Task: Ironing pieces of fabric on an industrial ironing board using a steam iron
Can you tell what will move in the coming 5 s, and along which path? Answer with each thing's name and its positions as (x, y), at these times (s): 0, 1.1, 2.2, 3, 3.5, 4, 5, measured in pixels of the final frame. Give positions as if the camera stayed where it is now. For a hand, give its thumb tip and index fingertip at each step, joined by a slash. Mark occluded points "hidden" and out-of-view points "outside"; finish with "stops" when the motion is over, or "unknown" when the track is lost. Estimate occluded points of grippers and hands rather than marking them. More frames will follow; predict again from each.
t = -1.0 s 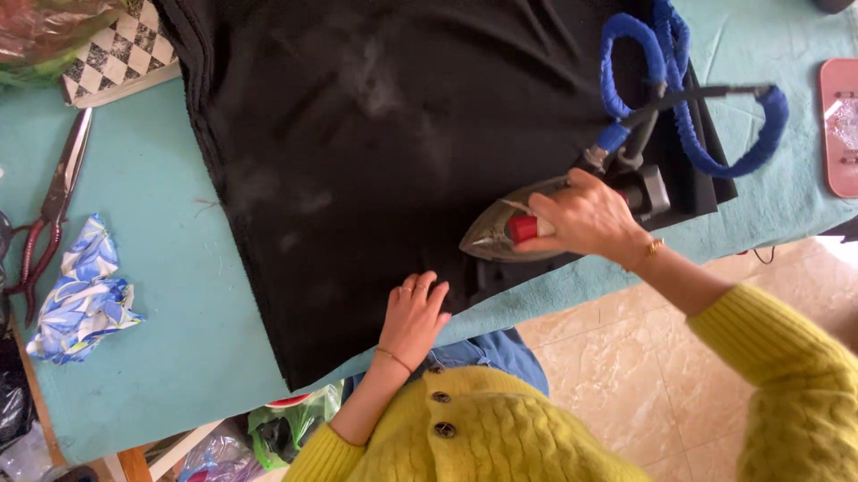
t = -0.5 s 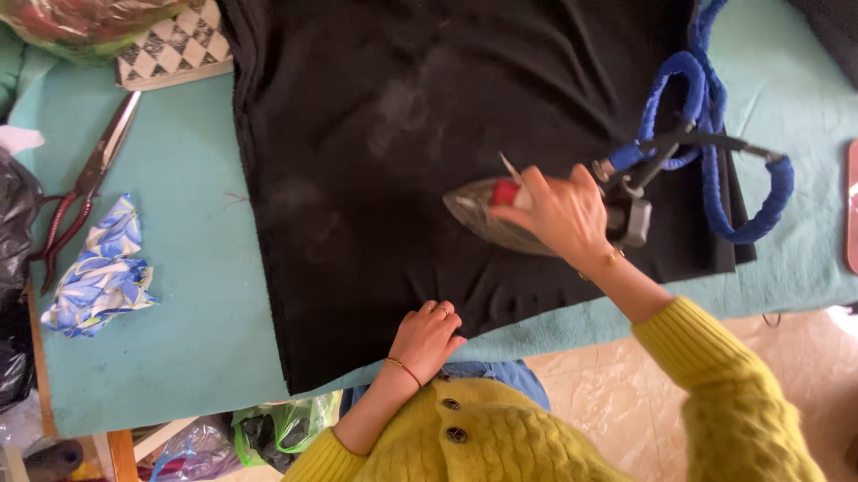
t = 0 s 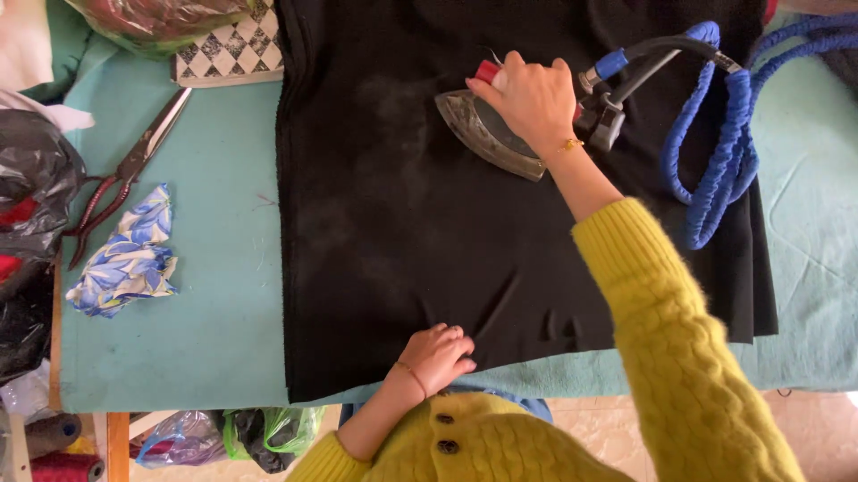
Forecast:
steam iron with red button and blue hose: (520, 123) (494, 198) (431, 220) (362, 184) (362, 188) (371, 150) (447, 335)
left hand: (473, 365)/(466, 357) (543, 358)/(562, 319) (323, 256)/(288, 230) (309, 267)/(277, 243) (294, 271)/(274, 246) (291, 291)/(277, 268) (312, 283)/(283, 262)
right hand: (467, 82)/(517, 85) (444, 187)/(484, 166) (380, 224)/(415, 193) (305, 187)/(342, 158) (308, 190)/(342, 155) (307, 137)/(351, 116) (404, 351)/(435, 322)

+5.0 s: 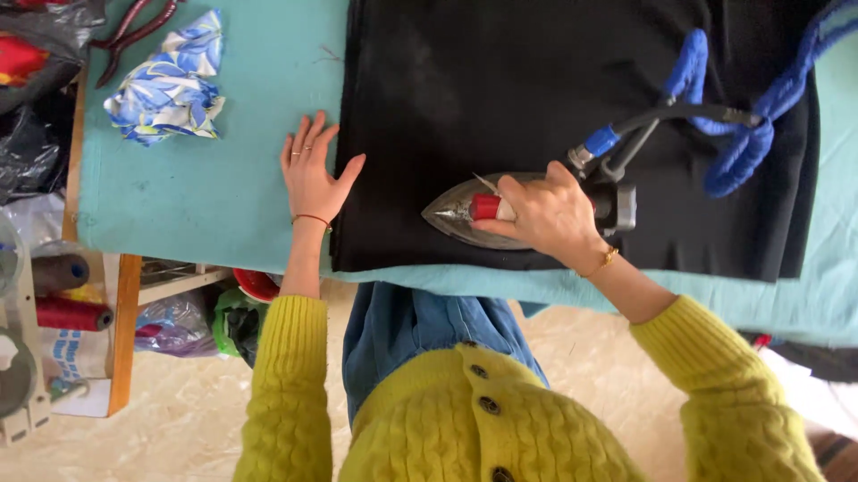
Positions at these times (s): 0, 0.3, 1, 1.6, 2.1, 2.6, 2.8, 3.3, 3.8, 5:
steam iron with red button and blue hose: (523, 212) (519, 213) (598, 188) (668, 170) (623, 199) (632, 229) (637, 198) (718, 222) (774, 210) (776, 271)
left hand: (365, 156)/(338, 125) (367, 158)/(338, 125) (356, 158)/(338, 128) (512, 216)/(506, 207) (400, 235)/(376, 216) (450, 239)/(435, 214) (505, 247)/(499, 217) (516, 254)/(517, 225) (528, 259)/(531, 234) (639, 257)/(640, 222)
right hand: (472, 224)/(511, 198) (472, 226)/(507, 197) (555, 193)/(586, 157) (626, 167)/(665, 144) (570, 210)/(610, 183) (577, 244)/(617, 217) (582, 208)/(623, 178) (671, 238)/(710, 209) (732, 212)/(774, 188) (747, 286)/(757, 260)

